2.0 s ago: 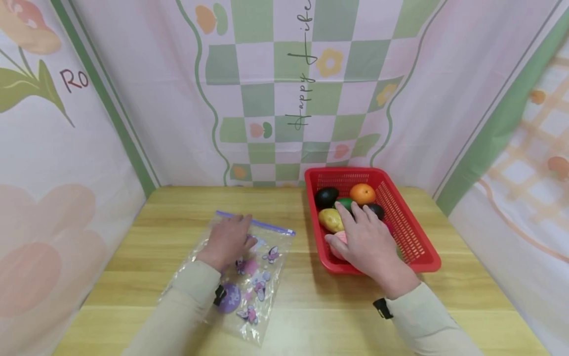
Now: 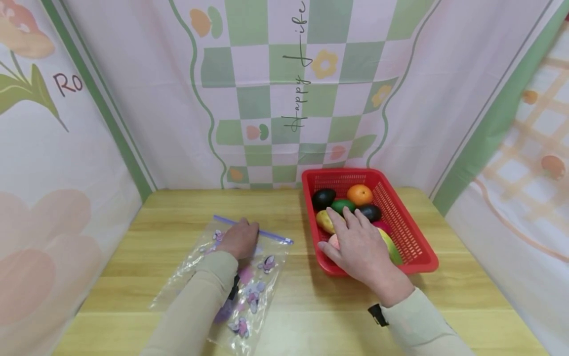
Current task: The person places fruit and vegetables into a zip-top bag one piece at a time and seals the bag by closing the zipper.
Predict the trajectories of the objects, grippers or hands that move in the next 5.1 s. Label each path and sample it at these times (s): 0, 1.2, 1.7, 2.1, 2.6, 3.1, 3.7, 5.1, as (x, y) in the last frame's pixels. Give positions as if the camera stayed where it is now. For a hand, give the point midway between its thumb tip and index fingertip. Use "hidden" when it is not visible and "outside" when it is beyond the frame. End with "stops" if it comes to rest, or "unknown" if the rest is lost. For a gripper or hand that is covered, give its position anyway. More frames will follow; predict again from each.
clear zip-top bag with purple zipper: (230, 284) (225, 287) (227, 282) (228, 280) (232, 276) (238, 276) (249, 275) (263, 264)
left hand: (267, 236) (269, 239) (269, 236) (270, 234) (271, 226) (276, 224) (285, 223) (285, 228)

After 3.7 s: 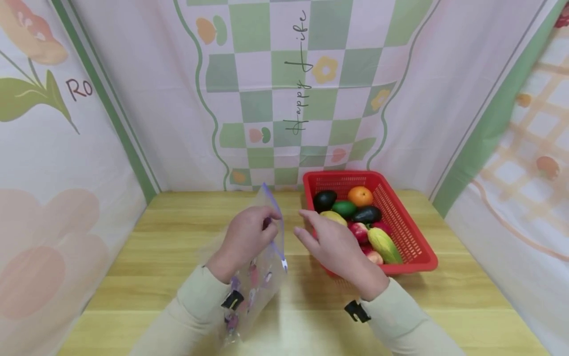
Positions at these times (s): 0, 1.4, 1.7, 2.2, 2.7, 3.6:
clear zip-top bag with purple zipper: (252, 271) (266, 260) (266, 258) (261, 256) (266, 259) (266, 258)
left hand: (287, 222) (287, 227) (280, 223) (264, 226) (277, 226) (279, 228)
right hand: (309, 221) (313, 226) (317, 227) (322, 228) (320, 230) (329, 221)

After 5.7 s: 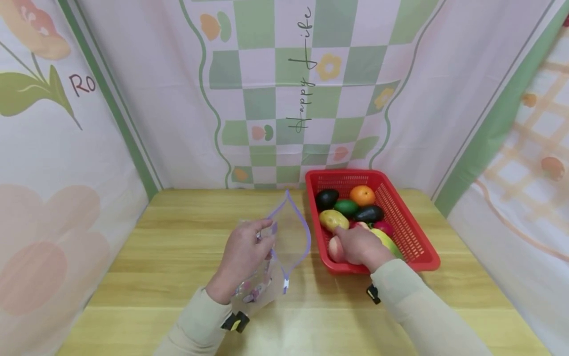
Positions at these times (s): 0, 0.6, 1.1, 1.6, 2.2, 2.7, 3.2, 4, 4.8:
clear zip-top bag with purple zipper: (270, 259) (271, 260) (269, 261) (266, 264) (261, 266) (257, 268) stops
pink and cream peach: (337, 248) (330, 216) (292, 225) (285, 244) (283, 260) (282, 268) (278, 269) stops
right hand: (346, 238) (340, 219) (306, 225) (297, 244) (294, 257) (297, 266) (295, 266) (325, 238) (349, 217)

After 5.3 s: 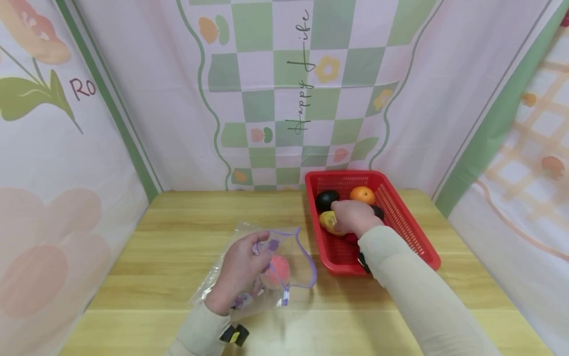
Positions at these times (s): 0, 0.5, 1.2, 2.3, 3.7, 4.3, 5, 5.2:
yellow potato: (332, 222) (331, 223) (330, 225) (327, 227) (322, 206) (293, 236) (274, 248) (274, 247)
right hand: (346, 221) (347, 223) (342, 224) (339, 231) (337, 205) (308, 233) (291, 253) (290, 252)

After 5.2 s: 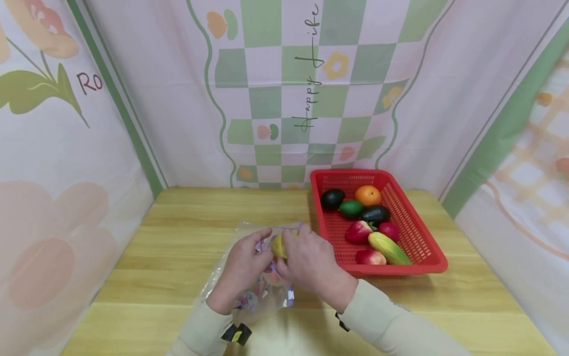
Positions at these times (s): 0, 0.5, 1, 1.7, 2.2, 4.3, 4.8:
red and white wax apple: (371, 258) (371, 258) (371, 258) (371, 258) (371, 258) hidden (353, 235)
right hand: (296, 250) (295, 247) (303, 253) (306, 248) (314, 238) unknown

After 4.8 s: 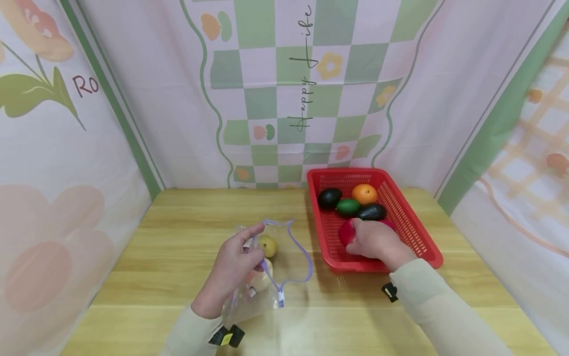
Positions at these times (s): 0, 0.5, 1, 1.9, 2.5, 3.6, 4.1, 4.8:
red and white wax apple: (349, 233) (341, 223) (315, 228) (280, 261) (270, 279) (258, 290) stops
right hand: (362, 242) (353, 224) (328, 232) (292, 264) (284, 273) (294, 263) (316, 232) (360, 209)

